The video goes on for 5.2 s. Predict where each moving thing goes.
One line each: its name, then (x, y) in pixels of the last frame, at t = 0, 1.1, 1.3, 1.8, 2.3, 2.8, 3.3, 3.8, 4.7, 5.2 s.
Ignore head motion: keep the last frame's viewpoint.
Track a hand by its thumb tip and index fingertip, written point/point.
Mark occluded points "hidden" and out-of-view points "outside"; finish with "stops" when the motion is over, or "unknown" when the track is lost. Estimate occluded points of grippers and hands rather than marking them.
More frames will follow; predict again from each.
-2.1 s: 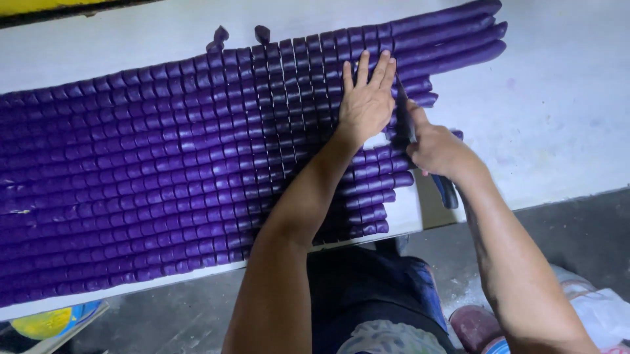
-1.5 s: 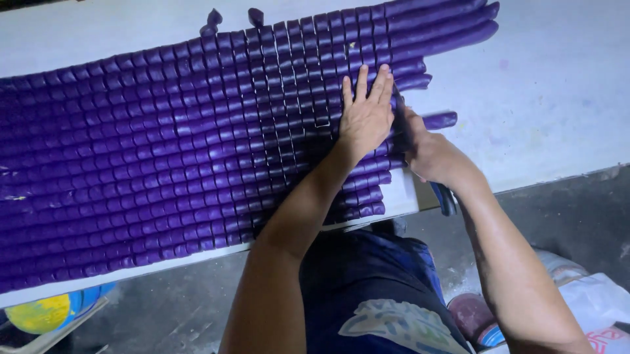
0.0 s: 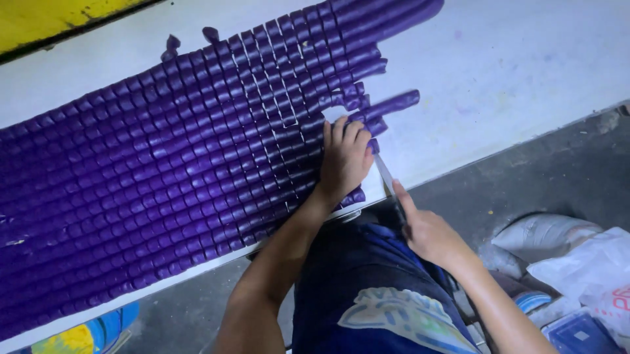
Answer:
kitchen knife with blue and black handle: (405, 218) (462, 157) (452, 158) (450, 165) (447, 165) (437, 166) (438, 162) (405, 103) (366, 32) (375, 67)
left hand: (368, 150)/(367, 136) (359, 82)/(361, 72) (357, 93)/(362, 92) (353, 69)/(366, 62) (366, 114)/(363, 100) (366, 112)/(367, 80) (201, 22)/(197, 7) (326, 55)/(325, 48) (341, 21)/outside (349, 45)/(349, 22)
right hand: (408, 231)/(395, 186) (458, 174)/(460, 129) (447, 173)/(453, 128) (445, 176)/(454, 133) (442, 177)/(451, 136) (434, 177)/(441, 136) (432, 173)/(439, 132) (395, 121)/(399, 66) (360, 36)/outside (369, 76)/(361, 36)

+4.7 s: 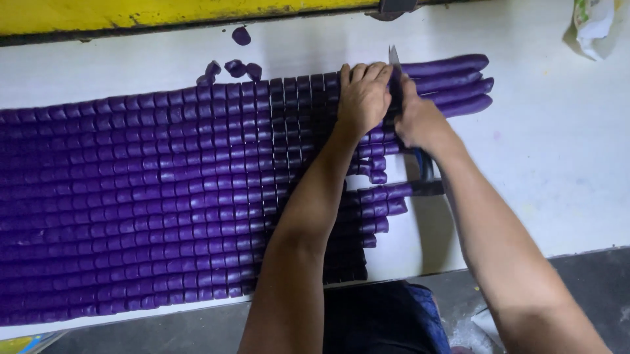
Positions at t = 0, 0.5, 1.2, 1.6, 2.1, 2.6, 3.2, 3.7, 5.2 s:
kitchen knife with blue and black handle: (409, 116) (410, 153) (417, 226) (414, 215) (418, 289) (428, 254) (435, 282) (440, 252) (494, 277)
left hand: (386, 91)/(390, 68) (388, 118)/(394, 98) (387, 148)/(393, 128) (388, 211)/(393, 187) (386, 203)/(393, 188) (393, 206)/(395, 186) (399, 191)/(406, 186) (415, 194)/(422, 184) (460, 186)/(455, 177)
right hand: (404, 119)/(404, 76) (403, 162)/(404, 119) (409, 235)/(409, 190) (403, 217)/(408, 177) (413, 299)/(414, 248) (424, 267)/(430, 220) (427, 295)/(430, 246) (434, 264)/(442, 219) (486, 290)/(503, 248)

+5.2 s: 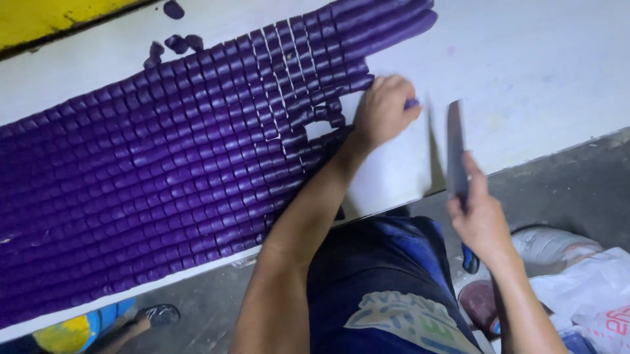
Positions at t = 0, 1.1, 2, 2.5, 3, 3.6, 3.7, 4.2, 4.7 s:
kitchen knife with blue and black handle: (461, 187) (401, 151) (365, 57) (372, 73) (381, 106) (394, 148) (407, 126) (383, 49) (378, 51)
small purple dough piece: (411, 103) (231, 52) (167, 19) stops
left hand: (418, 108)/(411, 100) (238, 46)/(239, 36) (342, 16)/outside (339, 21)/(341, 1) (352, 58)/(352, 41) (355, 82)/(355, 70) (359, 83)/(358, 63) (348, 35)/(344, 13) (354, 24)/outside
right hand: (454, 201)/(466, 157) (397, 166)/(402, 119) (359, 66)/(358, 16) (377, 83)/(358, 35) (375, 112)/(368, 77) (394, 159)/(381, 116) (400, 134)/(397, 85) (373, 61)/(372, 9) (370, 66)/(369, 12)

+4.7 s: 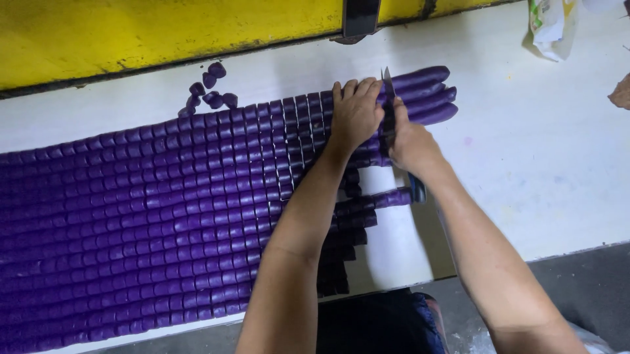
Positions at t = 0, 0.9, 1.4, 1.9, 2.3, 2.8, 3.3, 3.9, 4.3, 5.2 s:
kitchen knife with blue and black handle: (401, 138) (430, 178) (418, 132) (415, 134) (418, 133) (419, 129) (415, 118) (437, 201) (435, 124) (431, 139)
left hand: (379, 107)/(379, 83) (384, 131)/(384, 122) (385, 131)/(383, 122) (387, 130)/(385, 121) (386, 134)/(375, 107) (382, 126)/(372, 101) (390, 95)/(390, 80) (395, 123)/(397, 107) (396, 100)/(396, 81) (409, 124)/(413, 102)
right hand: (391, 149)/(396, 103) (424, 184)/(425, 141) (413, 142)/(415, 99) (406, 142)/(411, 99) (408, 142)/(412, 97) (409, 140)/(411, 97) (404, 127)/(403, 87) (434, 208)/(425, 164) (426, 134)/(427, 91) (424, 142)/(422, 105)

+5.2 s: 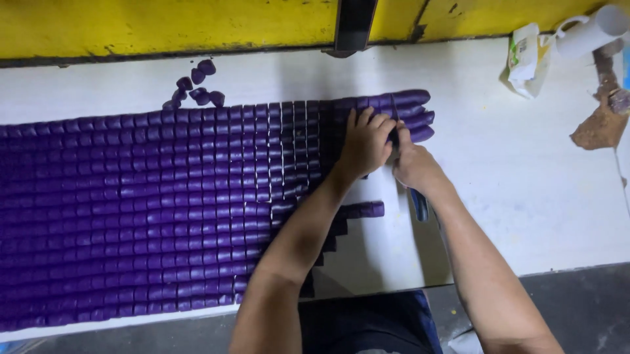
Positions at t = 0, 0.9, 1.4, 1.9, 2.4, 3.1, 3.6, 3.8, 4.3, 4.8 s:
kitchen knife with blue and black handle: (406, 160) (419, 149) (423, 163) (440, 214) (429, 144) (427, 135) (432, 165) (446, 213) (446, 144) (443, 136)
left hand: (388, 143)/(393, 123) (399, 113)/(400, 89) (398, 113)/(402, 93) (399, 142)/(403, 124) (403, 143)/(407, 122) (409, 115)/(412, 93) (411, 141)/(416, 124) (413, 138)/(415, 125) (416, 118)/(421, 106) (421, 104)/(422, 91)
right hand: (399, 163)/(400, 127) (414, 157)/(418, 118) (420, 165)/(416, 132) (436, 216)/(431, 181) (422, 153)/(429, 112) (421, 138)/(425, 102) (423, 168)/(425, 130) (442, 218)/(436, 180) (441, 152)/(448, 111) (435, 139)/(440, 105)

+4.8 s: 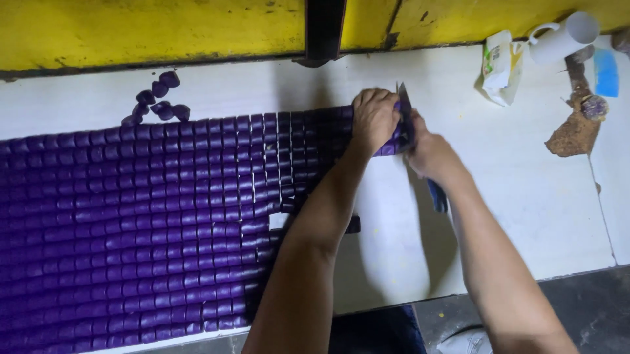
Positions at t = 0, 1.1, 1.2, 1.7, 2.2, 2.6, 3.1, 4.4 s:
kitchen knife with blue and black handle: (417, 148) (450, 225) (458, 213) (466, 190) stops
small purple dough piece: hidden (407, 119) (407, 119) (410, 117) (416, 127) (411, 118) (361, 255) hidden
left hand: (396, 112)/(397, 99) (404, 153)/(407, 130) (403, 182)/(406, 163) (371, 273)/(378, 263) (370, 268)/(373, 257) (370, 266)/(371, 261) (336, 243)/(347, 224) (269, 265)/(273, 257)
right hand: (408, 151)/(413, 115) (444, 230)/(459, 204) (450, 214)/(463, 196) (403, 158)/(407, 118) (416, 130)/(410, 127) (396, 120)/(397, 122) (373, 232)/(367, 234) (387, 240)/(376, 232)

